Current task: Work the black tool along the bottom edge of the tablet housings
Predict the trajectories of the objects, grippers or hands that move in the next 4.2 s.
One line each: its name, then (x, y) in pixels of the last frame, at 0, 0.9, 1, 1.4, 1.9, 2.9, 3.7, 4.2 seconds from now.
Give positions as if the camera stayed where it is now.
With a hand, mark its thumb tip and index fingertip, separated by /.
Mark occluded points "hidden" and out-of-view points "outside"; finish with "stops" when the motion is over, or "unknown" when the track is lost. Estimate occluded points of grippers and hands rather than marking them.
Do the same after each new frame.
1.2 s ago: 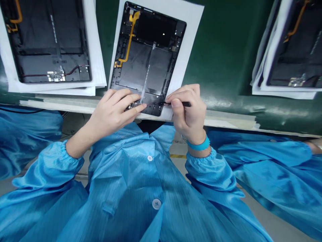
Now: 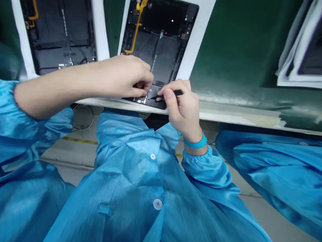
black tweezers: (169, 95) (168, 95) (169, 95) (166, 96) (167, 96) (166, 95) (167, 95) (183, 89)
left hand: (150, 95)/(141, 93) (147, 97)/(139, 92) (147, 95)/(139, 93) (148, 94)/(140, 92) (147, 96)/(142, 93) (145, 100)/(131, 106) (145, 98)/(131, 106) (151, 93)/(135, 93)
right hand: (166, 90)/(157, 99) (165, 90)/(157, 98) (167, 92)/(156, 98) (163, 93)/(153, 98) (162, 94)/(155, 99) (161, 93)/(155, 99) (160, 94)/(154, 100) (188, 86)/(171, 88)

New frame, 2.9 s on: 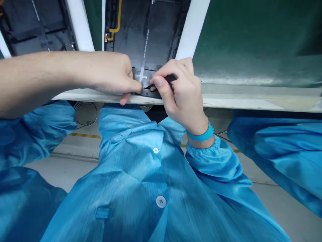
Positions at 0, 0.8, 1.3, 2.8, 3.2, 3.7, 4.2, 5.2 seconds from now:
black tweezers: (162, 81) (163, 81) (182, 71) (164, 78) (172, 74) (183, 72) (183, 72) (193, 127)
left hand: (141, 90)/(126, 99) (140, 88)/(126, 99) (145, 81)/(127, 83) (139, 93)/(143, 93) (140, 95)/(143, 91) (139, 96)/(141, 90) (136, 95)/(145, 89) outside
right hand: (154, 79)/(149, 88) (153, 81)/(148, 89) (186, 66)/(168, 72) (159, 72)/(152, 85) (169, 66)/(163, 80) (185, 56)/(171, 75) (186, 57)/(169, 79) (207, 108)/(189, 128)

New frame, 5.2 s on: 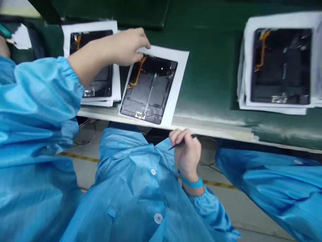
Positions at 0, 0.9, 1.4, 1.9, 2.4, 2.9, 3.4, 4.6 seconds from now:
black tweezers: (181, 143) (177, 108) (201, 88) (128, 63) (122, 71) (119, 76) (155, 89) outside
black tablet housing on white sheet: (149, 89) (145, 87) (155, 93) (84, 68) (87, 72) (84, 66) (95, 68) (95, 68)
black tablet housing on white sheet: (282, 66) (282, 66) (282, 66) (282, 66) (282, 66) (282, 66) (282, 66) (261, 71)
left hand: (140, 57)/(148, 49) (133, 39)/(135, 46) (138, 42)/(147, 48) (57, 31)/(64, 35) (66, 67)/(67, 73) (64, 64)/(67, 75) (100, 29)/(92, 52) (237, 38)/(230, 45)
right hand: (187, 130)/(179, 144) (167, 106)/(176, 112) (183, 83)/(193, 95) (114, 72)/(127, 64) (112, 81)/(121, 75) (111, 83)/(120, 81) (137, 91)/(153, 97) outside/(305, 125)

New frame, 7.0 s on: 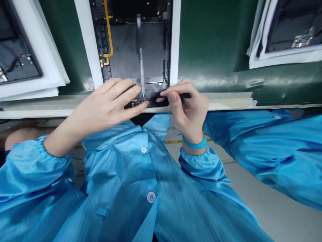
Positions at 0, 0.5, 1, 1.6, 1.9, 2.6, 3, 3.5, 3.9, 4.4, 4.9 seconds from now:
black tweezers: (176, 97) (182, 81) (177, 91) (171, 93) (170, 93) (170, 94) (169, 94) (170, 93) (171, 93) (169, 93) (168, 93)
left hand: (134, 106)/(148, 107) (139, 108)/(146, 101) (137, 110)/(144, 104) (140, 109)/(143, 104) (141, 109)/(144, 105) (139, 102)/(141, 102) (136, 107)/(139, 108) (136, 109)/(140, 105) (135, 107)/(141, 104) (137, 107)/(140, 105) (138, 109)/(138, 106)
right hand: (173, 92)/(161, 98) (179, 76)/(167, 89) (176, 85)/(162, 96) (168, 87)/(160, 97) (167, 88)/(159, 98) (169, 92)/(156, 99) (166, 90)/(155, 100) (166, 90)/(154, 98) (166, 89)/(152, 97) (165, 89)/(153, 98) (164, 91)/(154, 99)

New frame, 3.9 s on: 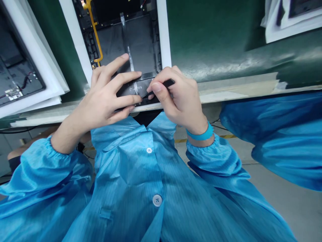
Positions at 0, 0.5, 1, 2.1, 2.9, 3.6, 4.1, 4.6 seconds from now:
black tweezers: (161, 88) (159, 88) (159, 89) (181, 67) (174, 74) (172, 78) (171, 78) (168, 86)
left hand: (132, 106)/(138, 103) (134, 107)/(138, 104) (134, 108)/(135, 106) (133, 106)/(140, 103) (142, 104)/(147, 97) (142, 107)/(147, 96) (142, 105)/(146, 95) (141, 105)/(146, 94)
right hand: (151, 85)/(146, 94) (152, 85)/(146, 96) (150, 87)/(147, 96) (177, 54)/(171, 77) (167, 71)/(159, 83) (164, 74)/(159, 87) (166, 74)/(160, 87) (154, 87)/(155, 93)

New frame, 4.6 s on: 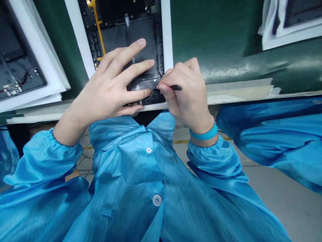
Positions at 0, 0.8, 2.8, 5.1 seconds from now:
black tweezers: (170, 87) (177, 79) (156, 135) (66, 92)
black tablet housing on white sheet: (127, 43) (127, 43) (126, 49) outside
left hand: (142, 105)/(147, 94) (142, 104)/(148, 97) outside unknown
right hand: (158, 87)/(157, 93) (173, 74)/(162, 85) (159, 121)/(144, 134) (34, 65)/(36, 75)

